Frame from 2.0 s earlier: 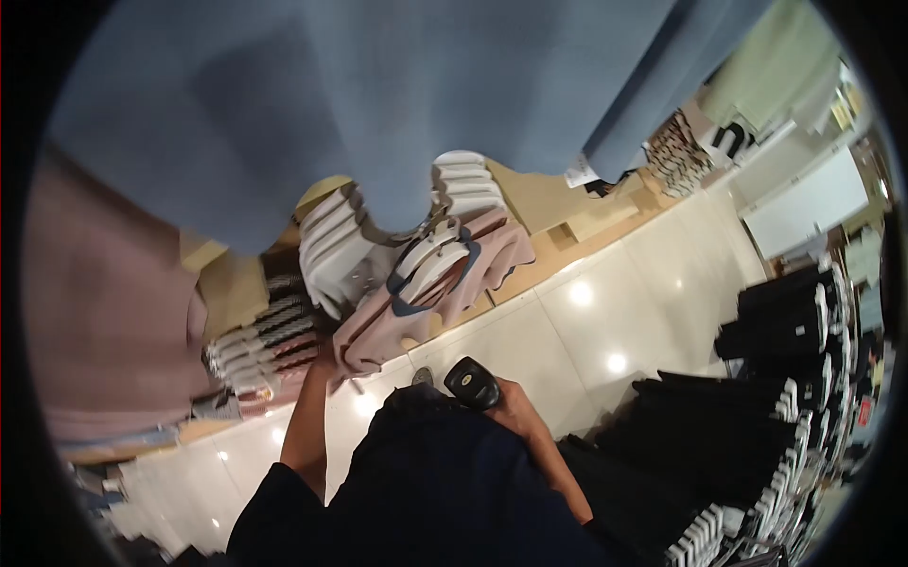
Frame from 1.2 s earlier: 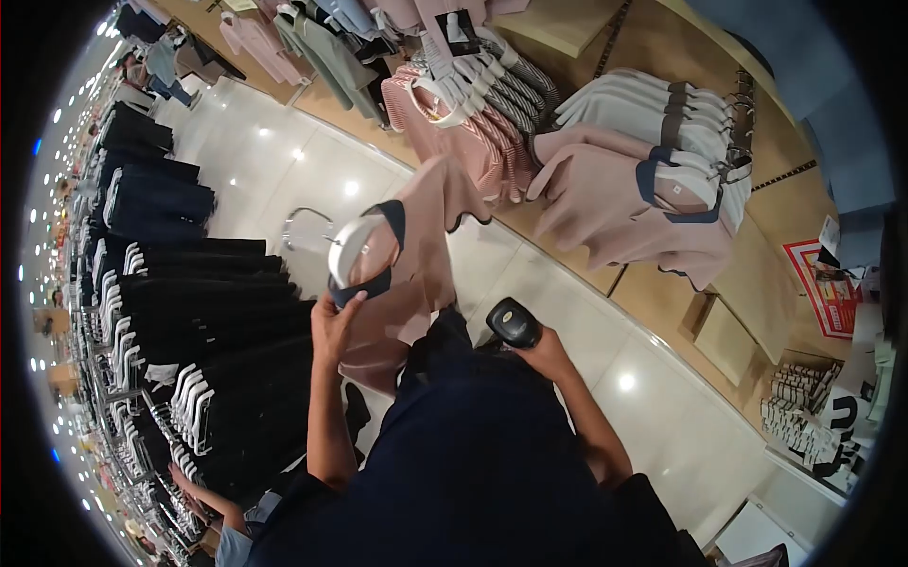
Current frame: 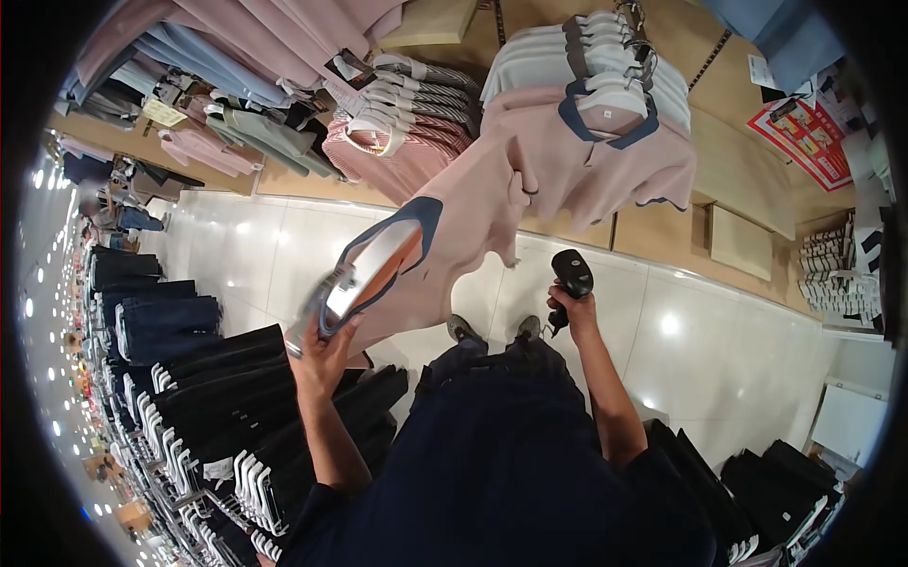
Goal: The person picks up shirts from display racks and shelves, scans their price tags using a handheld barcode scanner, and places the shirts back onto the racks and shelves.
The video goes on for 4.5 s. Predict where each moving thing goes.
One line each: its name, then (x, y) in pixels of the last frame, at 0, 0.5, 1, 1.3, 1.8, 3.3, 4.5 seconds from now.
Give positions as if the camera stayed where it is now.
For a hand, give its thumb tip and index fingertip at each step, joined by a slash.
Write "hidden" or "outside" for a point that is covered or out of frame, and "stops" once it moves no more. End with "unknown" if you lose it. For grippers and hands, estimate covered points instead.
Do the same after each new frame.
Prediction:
black handheld barcode scanner: (572, 275) (565, 283) (454, 355) (489, 373) (538, 357) (397, 314) (404, 246)
pink polo shirt with navy collar: (433, 248) (468, 254) (479, 261) (500, 267) (501, 256) (363, 330) (341, 201)
left hand: (359, 316)/(336, 317) (384, 324)/(367, 314) (411, 305)/(401, 295) (448, 315)/(429, 300) (387, 311)/(363, 293) (338, 325)/(351, 319) (367, 255)/(363, 255)
right hand: (553, 290)/(557, 283) (545, 306)/(548, 292) (491, 361)/(460, 331) (512, 375)/(490, 346) (551, 367)/(541, 340) (381, 337)/(386, 308) (396, 263)/(398, 278)

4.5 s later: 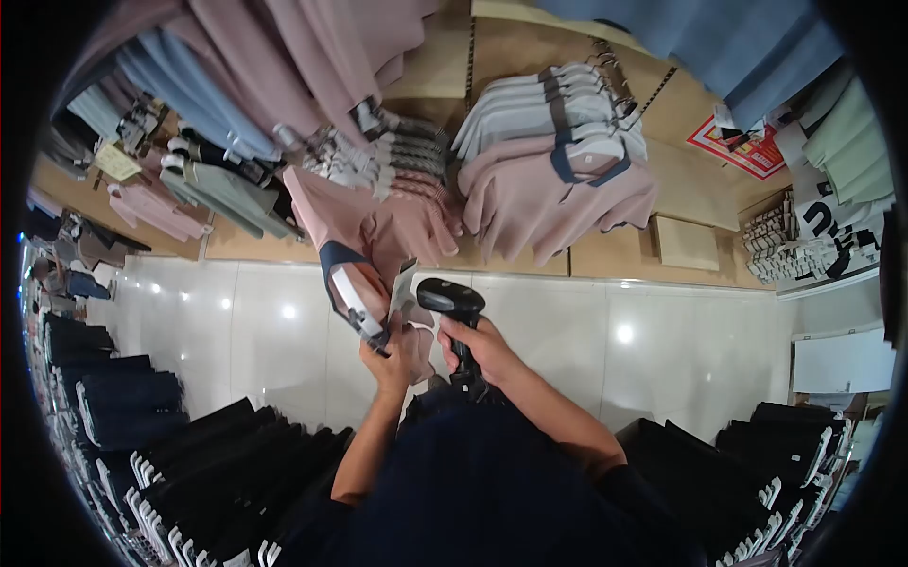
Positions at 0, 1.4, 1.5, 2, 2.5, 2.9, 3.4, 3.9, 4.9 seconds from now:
black handheld barcode scanner: (451, 302) (515, 147) (522, 161) (547, 195) (574, 258) (570, 250) (563, 283) (542, 329) (493, 472)
pink polo shirt with navy collar: (362, 262) (460, 174) (471, 176) (542, 154) (545, 148) hidden hidden hidden hidden
white polo shirt with brown collar: hidden hidden hidden hidden hidden hidden hidden (427, 249) (477, 420)
left hand: (399, 317)/(393, 317) (435, 151)/(428, 136) (444, 153)/(440, 137) (578, 127)/(571, 114) (566, 126)/(572, 110) (562, 112)/(569, 93) (570, 116)/(577, 110) (445, 230)/(440, 224) (453, 401)/(466, 384)
right hand: (448, 320)/(447, 335) (519, 164)/(529, 149) (530, 178)/(539, 165) (546, 218)/(558, 193) (558, 271)/(570, 260) (556, 264)/(569, 254) (549, 297)/(566, 288) (524, 348)/(547, 333) (473, 480)/(488, 474)

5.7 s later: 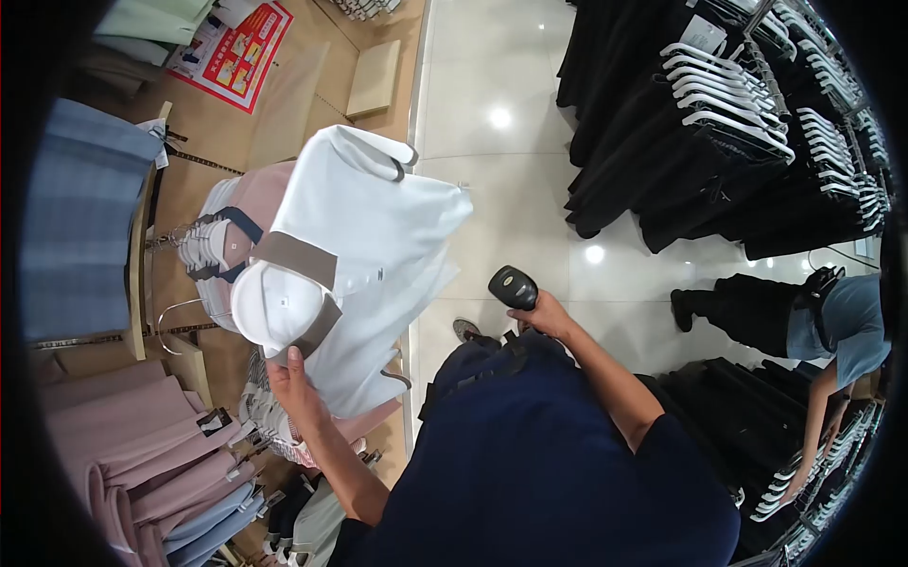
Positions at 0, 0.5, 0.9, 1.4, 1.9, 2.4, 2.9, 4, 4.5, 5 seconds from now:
black handheld barcode scanner: (514, 289) (546, 269) (545, 252) (572, 210) (452, 269) (461, 284) (456, 288) (498, 283) (478, 345) (502, 322)
white polo shirt with brown collar: (357, 262) (332, 265) (287, 283) (341, 308) (436, 354) (449, 360) (450, 364) (440, 353) (425, 347) (400, 353)
left hand: (294, 348)/(285, 331) (262, 414)/(251, 392) (217, 472)/(209, 446) (256, 413)/(256, 401) (386, 326)/(405, 314) (400, 333)/(423, 319) (405, 335)/(417, 317) (415, 328)/(408, 315) (424, 340)/(413, 324) (387, 357)/(374, 339)
right hand: (510, 313)/(516, 308) (532, 284)/(533, 282) (538, 248)/(529, 253) (551, 224)/(552, 219) (437, 307)/(436, 278) (443, 320)/(443, 301) (438, 325)/(439, 309) (490, 316)/(492, 294) (507, 362)/(497, 337) (514, 343)/(504, 316)

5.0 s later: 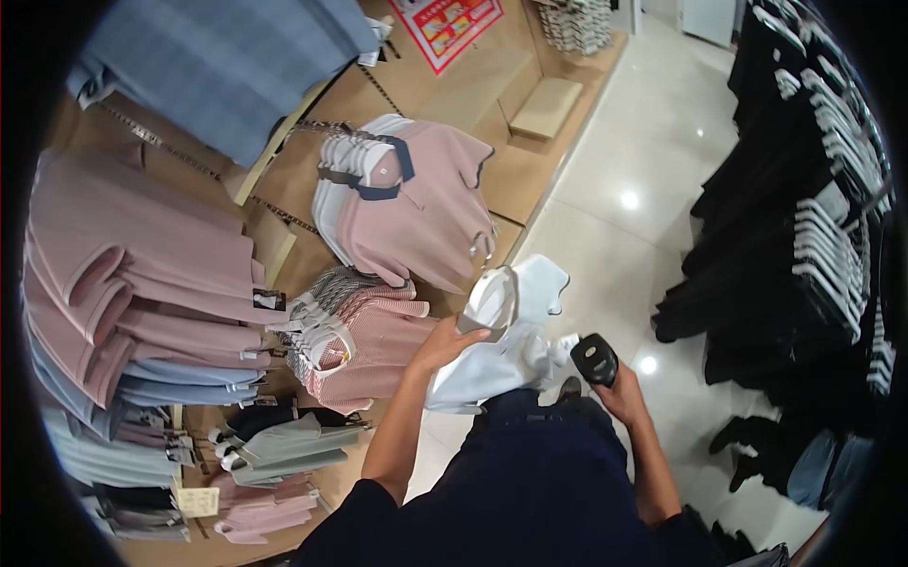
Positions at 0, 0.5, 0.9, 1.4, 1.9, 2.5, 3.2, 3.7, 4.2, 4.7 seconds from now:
black handheld barcode scanner: (594, 360) (569, 338) (427, 256) (330, 221) (361, 219) (477, 212) (478, 229) (485, 246) (546, 291) (579, 302)
white polo shirt with brown collar: (499, 340) (421, 345) (375, 332) (372, 316) (362, 252) hidden hidden hidden hidden hidden
white polo shirt with brown collar: hidden hidden hidden hidden hidden hidden hidden (439, 353) (463, 382) (504, 335)
left hand: (489, 337)/(480, 317) (387, 339)/(375, 333) (357, 318)/(350, 318) (352, 323)/(341, 318) (353, 239)/(347, 237) (351, 187)/(343, 184) (353, 185)/(354, 177) (443, 351)/(442, 345) (452, 374)/(449, 387) (482, 374)/(470, 379)
right hand: (594, 383)/(598, 356) (563, 362)/(567, 346) (436, 272)/(431, 254) (346, 221)/(342, 212) (378, 213)/(369, 206) (474, 226)/(479, 221) (478, 243)/(481, 236) (489, 259)/(492, 252) (552, 304)/(548, 295) (581, 320)/(582, 315)

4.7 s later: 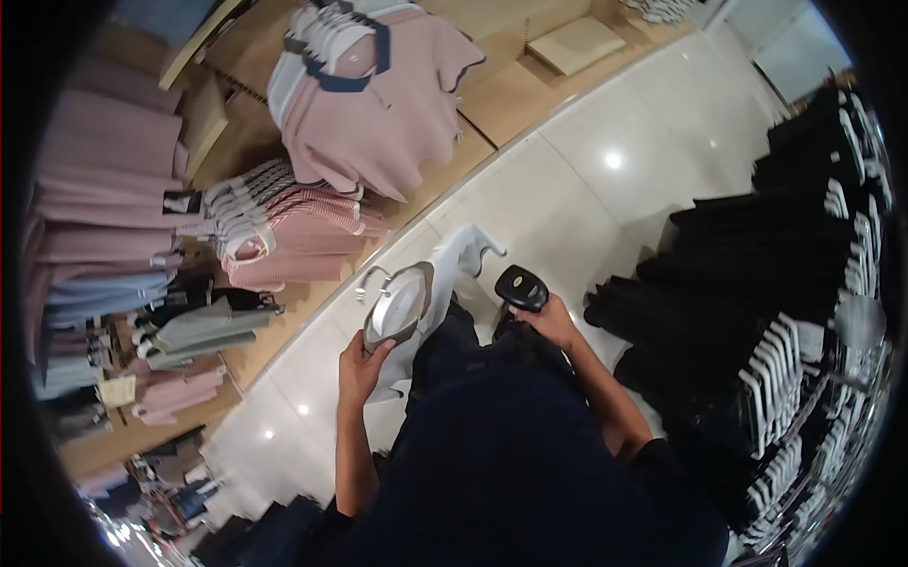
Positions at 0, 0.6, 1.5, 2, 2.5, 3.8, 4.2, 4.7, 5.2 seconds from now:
black handheld barcode scanner: (521, 289) (572, 336) (558, 337) (597, 303) (581, 260) (440, 319) (530, 317) (547, 419) (599, 285)
white polo shirt with brown collar: (426, 301) (464, 258) (440, 251) (409, 194) (348, 177) (380, 271) (445, 272) (390, 309) (343, 299)
left hand: (389, 341)/(377, 337) (405, 285)/(400, 254) (301, 277)/(294, 226) (184, 285)/(179, 229) (138, 286)/(143, 266) (391, 269)/(389, 252) (417, 267)/(414, 244) (355, 291)/(350, 282) (314, 283)/(301, 276)
right hand: (514, 310)/(518, 303) (550, 350)/(557, 344) (532, 340)/(535, 342) (585, 298)/(580, 295) (563, 263)/(561, 254) (420, 349)/(436, 318) (506, 340)/(520, 323) (532, 423)/(536, 430) (585, 297)/(590, 297)

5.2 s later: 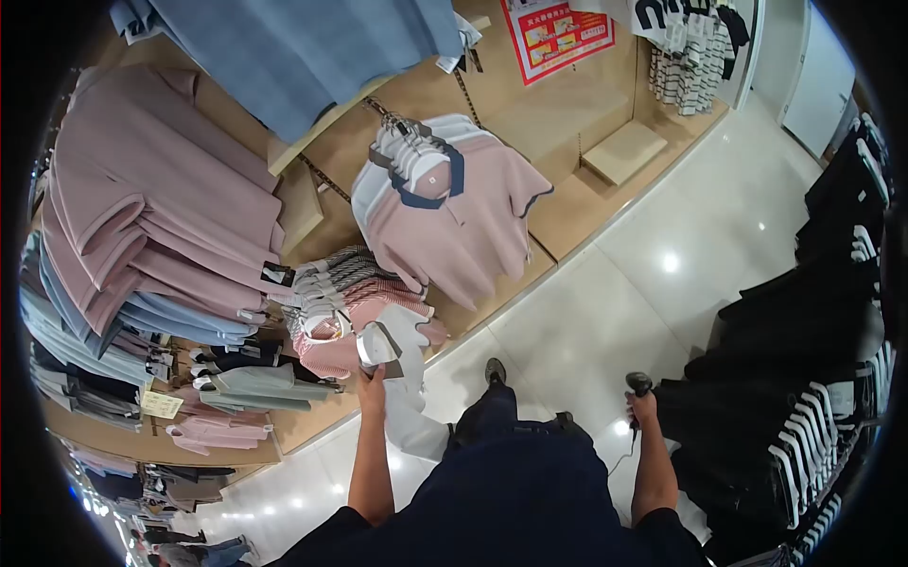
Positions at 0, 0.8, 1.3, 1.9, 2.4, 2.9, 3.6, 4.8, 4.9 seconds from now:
black handheld barcode scanner: (638, 386) (568, 389) (568, 356) (556, 393) (551, 377) (542, 420) (583, 407) (571, 357) (577, 354)
white polo shirt with brown collar: (404, 383) (387, 282) (370, 224) hidden hidden hidden hidden hidden hidden
white polo shirt with brown collar: hidden hidden hidden hidden hidden (380, 134) (399, 325) (389, 309) (384, 298)
left hand: (381, 365)/(370, 358) (363, 246)/(357, 238) (384, 191)/(391, 182) (388, 169)/(390, 157) (373, 159)/(371, 147) (383, 158)/(378, 141) (395, 317)/(385, 307) (280, 396)/(274, 382) (267, 395)/(261, 380)
right hand: (625, 397)/(630, 397) (553, 395)/(557, 400) (552, 361)/(554, 368) (543, 395)/(544, 398) (536, 380)/(537, 385) (532, 419)/(530, 420) (568, 414)/(574, 419) (556, 361)/(556, 361) (563, 356)/(561, 357)

